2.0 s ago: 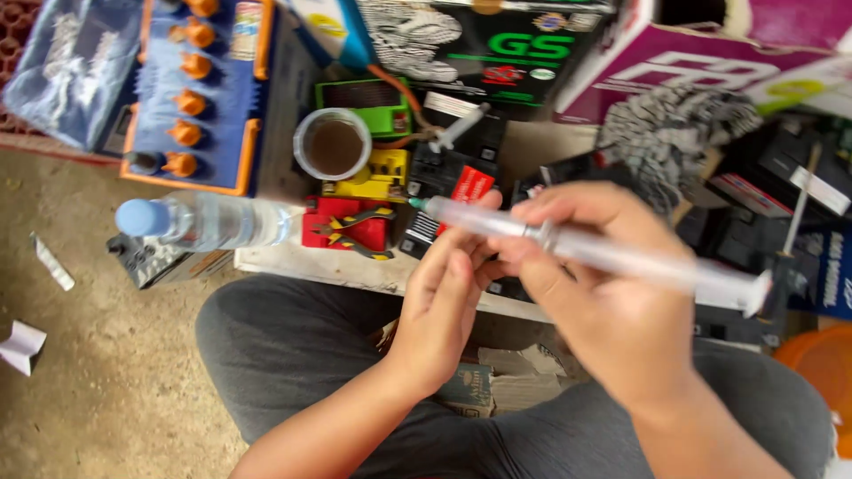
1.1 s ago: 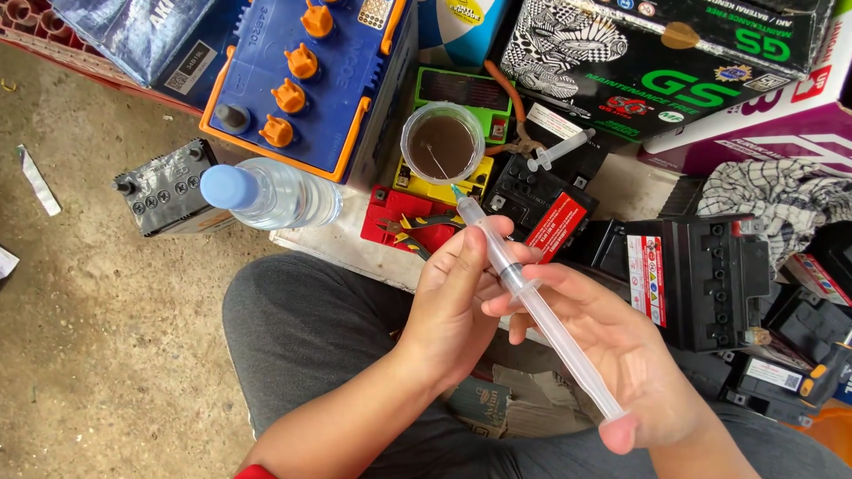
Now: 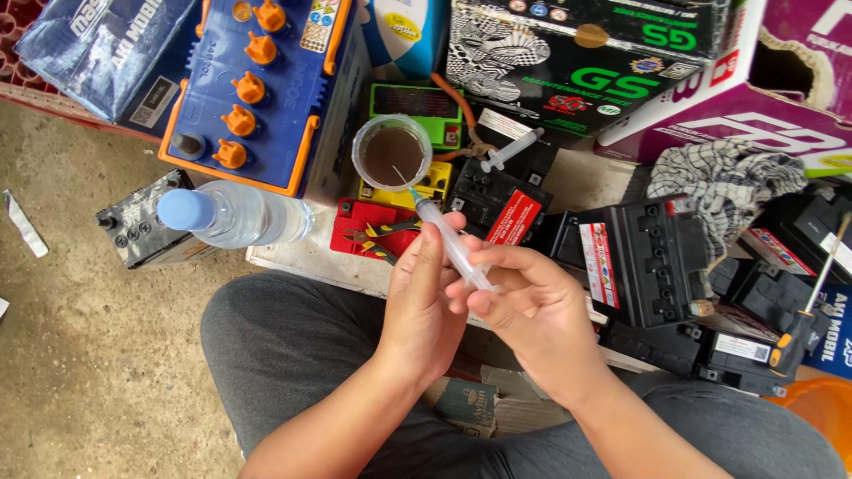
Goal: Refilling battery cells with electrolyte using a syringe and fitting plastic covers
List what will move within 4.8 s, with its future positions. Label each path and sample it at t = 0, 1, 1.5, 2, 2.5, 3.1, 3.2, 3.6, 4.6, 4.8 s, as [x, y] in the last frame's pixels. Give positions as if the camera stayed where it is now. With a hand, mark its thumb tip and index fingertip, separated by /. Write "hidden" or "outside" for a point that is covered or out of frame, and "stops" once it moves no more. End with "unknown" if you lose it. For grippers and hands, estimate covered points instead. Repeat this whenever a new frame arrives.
large clear syringe with green needle hub: [453, 245] outside outside [846, 297] [800, 279] [781, 244] [781, 242] [840, 253] [774, 319] [762, 331]
left hand: [426, 229]/[460, 221] [641, 355]/[654, 322] [632, 345]/[656, 318] [628, 341]/[655, 321] [653, 336]/[670, 305] [730, 280]/[734, 250] [728, 280]/[737, 245] [735, 290]/[753, 248] [813, 406]/[831, 336] [647, 393]/[650, 319]
right hand: [475, 303]/[475, 262] outside outside outside [843, 285]/[785, 236] outside/[793, 217] outside/[793, 216] outside unknown

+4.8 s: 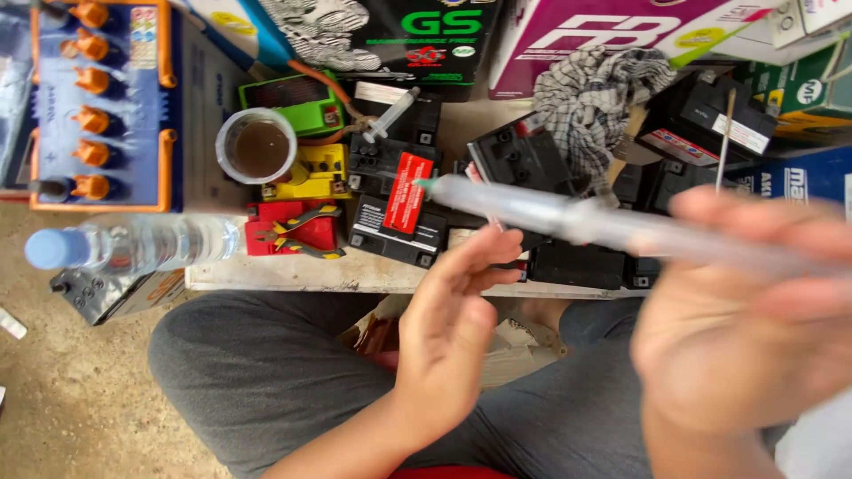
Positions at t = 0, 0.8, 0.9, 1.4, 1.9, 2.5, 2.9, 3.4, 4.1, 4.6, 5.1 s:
large clear syringe with green needle hub: [586, 222] [332, 305] [328, 304] [316, 307] [313, 285] [352, 257] [316, 246] [334, 233] [363, 236] [373, 230] [377, 227]
left hand: [475, 306]/[485, 239] [310, 283]/[345, 274] [304, 283]/[339, 273] [292, 280]/[327, 280] [297, 274]/[333, 271] [347, 266]/[380, 260] [324, 256]/[349, 242] [357, 261]/[344, 235] [375, 255]/[356, 216] [380, 250]/[368, 210] [387, 246]/[373, 209]
right hand: [798, 294]/[787, 244] [369, 454]/[367, 299] [367, 454]/[366, 289] [360, 454]/[343, 298] [338, 397]/[339, 295] [352, 329]/[372, 294] [382, 292]/[373, 234] [366, 173]/[363, 162] [384, 194]/[383, 193] [538, 261]/[538, 246] [565, 232]/[554, 221]

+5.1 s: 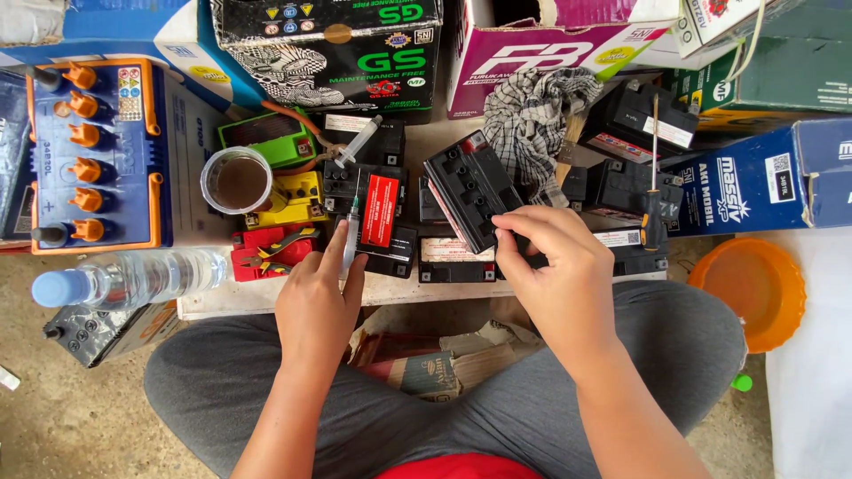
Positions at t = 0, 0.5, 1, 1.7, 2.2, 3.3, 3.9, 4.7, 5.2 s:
left hand: [361, 259]/[344, 226] [331, 230]/[323, 205] [318, 203]/[321, 175] [316, 197]/[323, 167] [320, 193]/[312, 158] [480, 223]/[495, 164] [341, 189]/[347, 161] [331, 191]/[326, 154] [445, 221]/[441, 174]
right hand: [507, 229]/[494, 220] [509, 229]/[500, 219] [508, 227]/[499, 222] [507, 232]/[501, 229] [506, 233]/[502, 230] [501, 235]/[498, 209] [497, 235]/[489, 218] [496, 238]/[496, 206] [499, 219]/[503, 205]

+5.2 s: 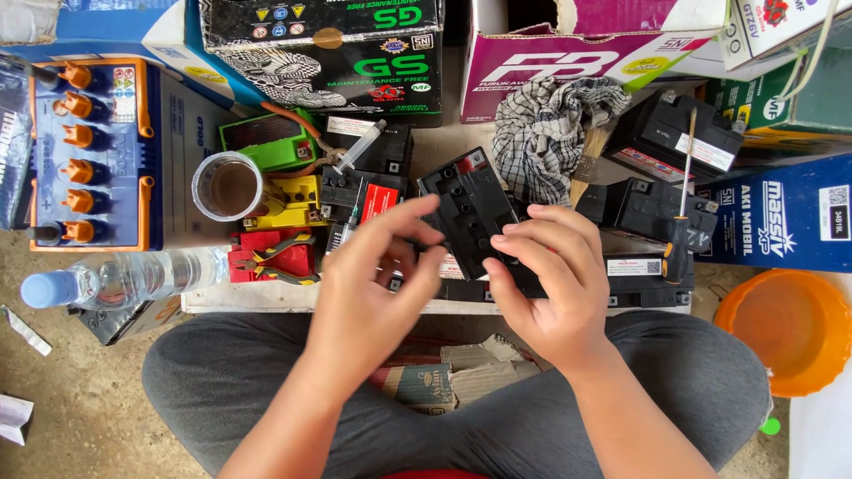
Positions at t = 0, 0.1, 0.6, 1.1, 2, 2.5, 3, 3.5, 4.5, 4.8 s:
left hand: [435, 253]/[432, 201] [465, 261]/[463, 207] [444, 240]/[446, 201] [446, 249]/[451, 220] [327, 197]/[327, 165] [318, 193]/[323, 155] [320, 189]/[324, 155] [394, 215]/[392, 168] [415, 223]/[420, 177] [338, 212]/[342, 187]
right hand: [494, 254]/[500, 241] [488, 251]/[492, 242] [488, 228]/[479, 213] [487, 229]/[472, 205] [499, 237]/[469, 224] [497, 241]/[471, 228] [492, 241]/[491, 205] [493, 242]/[507, 195] [484, 236]/[474, 203] [486, 235]/[466, 210]

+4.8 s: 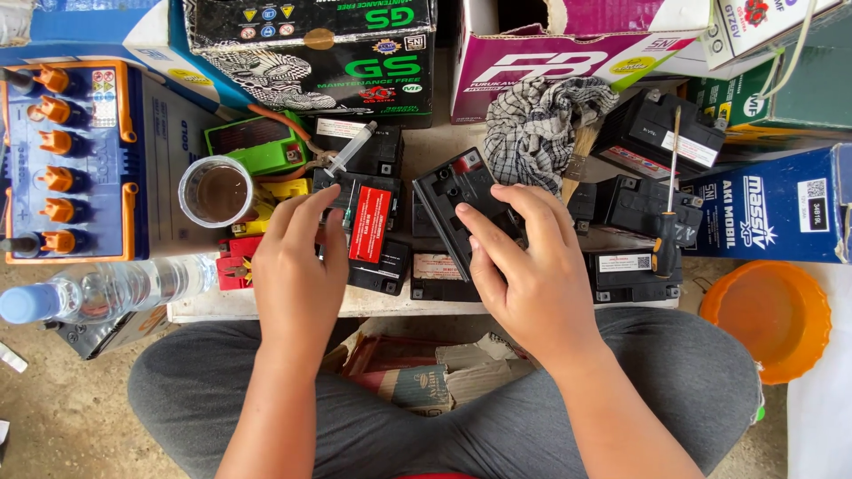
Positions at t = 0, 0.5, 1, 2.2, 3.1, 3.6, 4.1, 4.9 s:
left hand: [332, 214]/[336, 188] [320, 198]/[327, 176] [324, 189]/[336, 175] [426, 177]/[435, 157] [438, 183]/[452, 155] [425, 181]/[434, 147] [419, 210]/[427, 171] [419, 210]/[423, 169]
right hand: [483, 233]/[463, 208] [481, 234]/[465, 207] [479, 234]/[489, 189] [499, 226]/[512, 183] [478, 207]/[478, 173] [464, 196]/[460, 165] [464, 195]/[446, 164] [472, 191]/[446, 166]

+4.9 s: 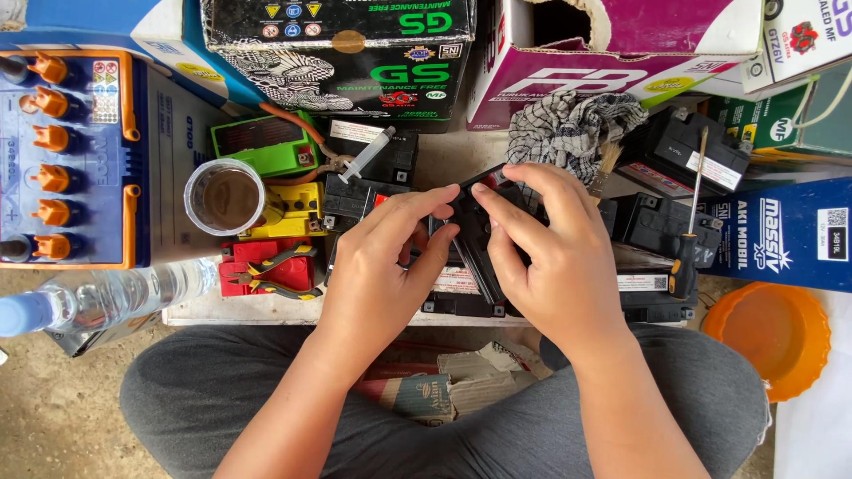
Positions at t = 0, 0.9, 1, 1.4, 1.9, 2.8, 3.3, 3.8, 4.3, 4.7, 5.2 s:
black battery cover with red label: [381, 201] [381, 201] [381, 201] [381, 201] [381, 201] [392, 244] [400, 257] [427, 294] [539, 255] [541, 243] [561, 281]
left hand: [447, 231]/[456, 190] [463, 229]/[477, 178] [470, 227]/[484, 173] [475, 225]/[490, 167] [434, 227]/[449, 180] [384, 272]/[412, 200] [396, 268]/[425, 202] [389, 251]/[368, 182] [453, 197]/[456, 166] [437, 218]/[443, 187] [491, 271]/[514, 234]
right hand: [504, 213]/[479, 187] [513, 219]/[498, 174] [522, 218]/[531, 159] [527, 221]/[527, 173] [518, 230]/[498, 205] [513, 244]/[532, 190] [554, 235]/[590, 183] [544, 263]/[538, 238] [549, 273]/[543, 240] [552, 262]/[548, 228] [564, 233]/[564, 193]

